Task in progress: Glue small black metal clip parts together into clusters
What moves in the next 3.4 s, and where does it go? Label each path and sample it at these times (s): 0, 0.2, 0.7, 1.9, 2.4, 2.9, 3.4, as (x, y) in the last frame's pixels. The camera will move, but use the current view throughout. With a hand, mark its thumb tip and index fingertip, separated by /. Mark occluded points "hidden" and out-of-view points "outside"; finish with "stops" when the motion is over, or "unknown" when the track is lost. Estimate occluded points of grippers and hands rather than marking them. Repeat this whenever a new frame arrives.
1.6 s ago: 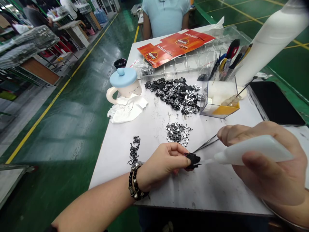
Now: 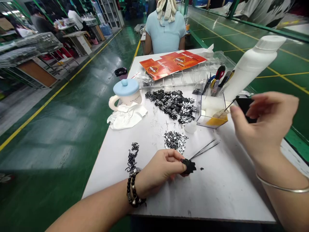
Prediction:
thin black applicator stick: (228, 107) (229, 107) (218, 141) (218, 146) (219, 149) (219, 153) (220, 156)
right hand: (224, 115)/(240, 101) (233, 107)/(238, 93) (233, 136)/(251, 121) (228, 137)/(243, 122) unknown

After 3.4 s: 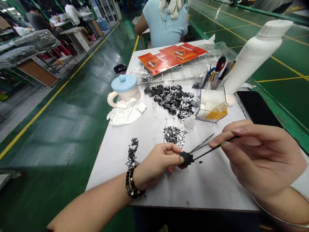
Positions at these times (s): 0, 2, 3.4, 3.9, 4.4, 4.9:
thin black applicator stick: (216, 148) (227, 99) stops
left hand: (187, 160)/(183, 156) (185, 160)/(181, 154) (188, 160)/(185, 154) (186, 152)/(187, 159) (179, 140)/(181, 146) (170, 119)/(170, 116)
right hand: (219, 145)/(236, 131) (240, 103)/(264, 81) (187, 165)/(184, 152) (191, 161)/(186, 151) unknown

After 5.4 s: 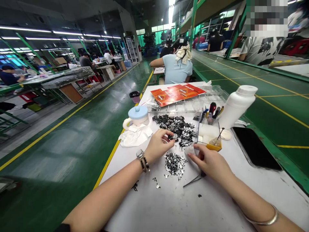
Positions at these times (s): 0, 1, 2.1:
small translucent glue bottle: (190, 151) (207, 154) (198, 165)
black and silver metal clip cluster: (170, 137) (182, 178) (184, 181)
left hand: (176, 142)/(174, 137) (187, 188)/(182, 172) (190, 191)/(184, 177)
right hand: (189, 153)/(192, 149) (219, 157)/(217, 159) (210, 176)/(211, 175)

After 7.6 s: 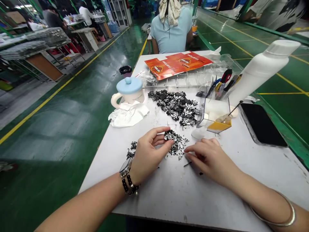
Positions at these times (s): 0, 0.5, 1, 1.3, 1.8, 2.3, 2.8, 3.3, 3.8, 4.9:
black and silver metal clip cluster: (170, 136) (172, 140) (178, 146) (187, 162) (188, 163) (185, 161) (185, 156) (187, 158) (188, 159) (189, 162)
tiny metal clip part: hidden hidden (187, 147) (195, 147) (192, 149) (197, 150) (202, 151) (190, 159) (191, 158) (193, 162)
left hand: (174, 141)/(170, 129) (176, 146)/(175, 133) (181, 154)/(181, 139) (189, 175)/(191, 153) (189, 175)/(191, 155) (187, 170)/(190, 153) (189, 164)/(190, 148) (191, 169)/(186, 151) (192, 171)/(187, 152) (190, 175)/(190, 154)
right hand: (189, 153)/(186, 153) (186, 155)/(184, 154) (189, 149)/(186, 149) (198, 148)/(197, 148) (195, 150)/(196, 151) (203, 158)/(193, 152) (202, 154)/(200, 150) (193, 161)/(190, 158) (196, 158)/(194, 161) (197, 163)/(196, 164)

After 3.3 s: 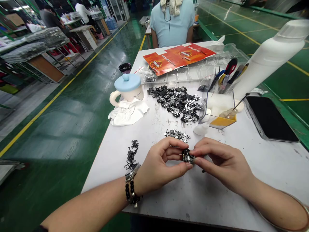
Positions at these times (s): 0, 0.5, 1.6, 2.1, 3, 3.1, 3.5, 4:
black and silver metal clip cluster: (188, 157) (189, 157) (191, 160) (191, 161) (194, 164) (194, 164) (194, 164) (193, 162)
tiny metal clip part: (192, 157) (193, 156) (194, 160) stops
left hand: (192, 168)/(187, 149) (193, 169)/(188, 150) (192, 174)/(191, 152) (194, 175)/(192, 154) (193, 175)/(197, 157) (193, 175)/(198, 157) (195, 177)/(196, 157) (195, 175)/(196, 154)
right hand: (195, 159)/(191, 156) (197, 155)/(196, 159) (199, 161)/(198, 162) (202, 162)/(199, 165) (203, 165)/(198, 168) (204, 165)/(198, 168) (203, 162)/(205, 171) (197, 160)/(196, 165)

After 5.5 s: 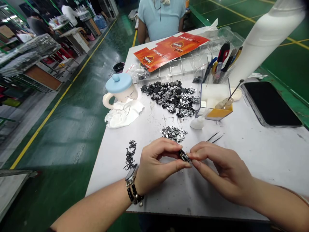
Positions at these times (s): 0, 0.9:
black and silver metal clip cluster: (185, 157) (179, 141)
left hand: (190, 168)/(184, 150) (177, 149)/(180, 137)
right hand: (196, 161)/(192, 165) (189, 165)/(180, 149)

